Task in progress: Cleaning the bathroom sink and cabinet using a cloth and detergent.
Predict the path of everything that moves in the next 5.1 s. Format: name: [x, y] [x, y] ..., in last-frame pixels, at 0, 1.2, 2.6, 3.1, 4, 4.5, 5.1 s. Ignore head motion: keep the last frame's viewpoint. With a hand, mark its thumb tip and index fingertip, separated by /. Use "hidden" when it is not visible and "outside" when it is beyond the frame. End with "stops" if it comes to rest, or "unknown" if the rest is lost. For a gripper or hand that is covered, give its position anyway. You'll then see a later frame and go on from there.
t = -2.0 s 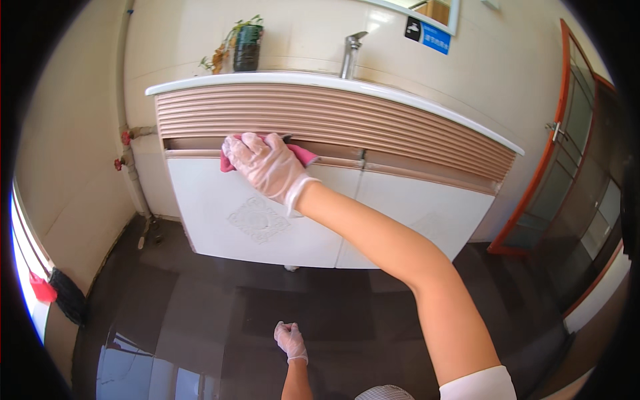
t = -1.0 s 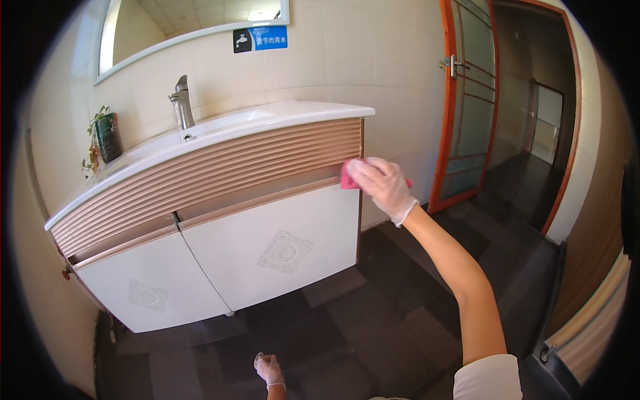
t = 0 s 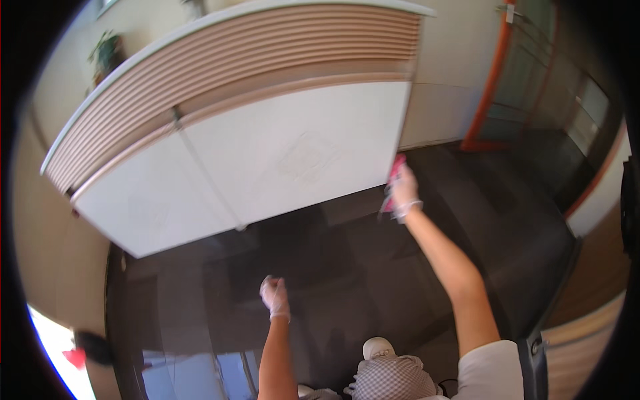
pink and black cleaning cloth: [394, 182] [361, 190] [342, 185] [506, 152] [228, 32] [230, 78] [211, 40]
left hand: [278, 282]/[274, 284] [289, 274]/[287, 279] [246, 294]/[242, 293] [199, 384]/[194, 381] [103, 303]/[103, 302] [63, 163]/[60, 161] [111, 112]/[111, 108]
right hand: [393, 170]/[390, 162] [375, 174]/[374, 171] [354, 204]/[347, 191] [500, 176]/[497, 153] [235, 52]/[248, 46] [234, 115]/[223, 105] [232, 15]/[235, 26]

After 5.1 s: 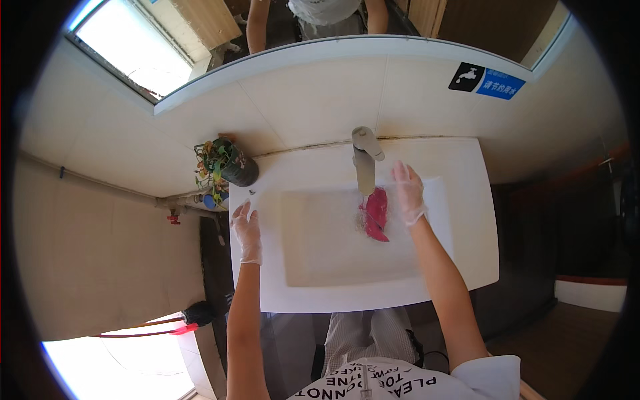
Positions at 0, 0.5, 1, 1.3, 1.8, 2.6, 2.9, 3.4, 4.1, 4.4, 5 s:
pink and black cleaning cloth: [376, 214] [370, 212] [358, 215] [371, 215] [360, 228] [365, 238] [364, 231] [364, 225] [348, 227] [357, 228] [351, 235]
left hand: [254, 213]/[249, 204] [359, 226]/[365, 214] [346, 208]/[353, 209] [357, 214]/[366, 220] [344, 219]/[345, 222] [361, 236]/[360, 225] [367, 228]/[362, 232] [346, 229]/[344, 222] [323, 231]/[321, 229] [322, 235]/[323, 218] [343, 239]/[346, 222]
right hand: [390, 165]/[389, 174] [377, 219]/[380, 218] [378, 220]/[375, 223] [373, 211]/[360, 209] [374, 227]/[373, 223] [370, 218]/[357, 225] [367, 217]/[359, 216] [372, 222]/[383, 213] [367, 225]/[368, 225] [360, 224]/[366, 219] [363, 227]/[359, 227]

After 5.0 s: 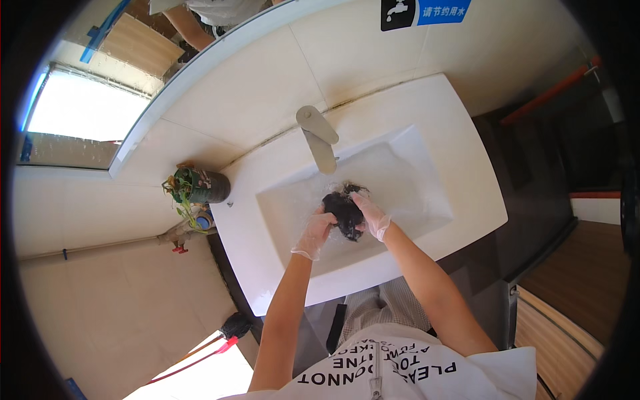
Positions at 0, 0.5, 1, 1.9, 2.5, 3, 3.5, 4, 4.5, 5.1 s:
pink and black cleaning cloth: [344, 211] [345, 204] [354, 191] [356, 203] [353, 198] [356, 203] [344, 218] [343, 201] [362, 219] hidden
left hand: [337, 217]/[337, 198] [345, 196]/[340, 194] [336, 217]/[330, 186] [363, 212]/[359, 198] [333, 211]/[324, 188] [335, 215]/[339, 202] [329, 215]/[335, 201] [341, 199]/[342, 186] [351, 223]/[361, 196] [344, 199]/[344, 194]
right hand: [357, 199]/[354, 198] [356, 184]/[345, 190] [367, 197]/[374, 180] [363, 181]/[352, 186] [368, 194]/[365, 194] [368, 200]/[367, 204] [354, 198]/[344, 207] [348, 210]/[354, 191] [354, 224]/[351, 222] [348, 211]/[346, 204]

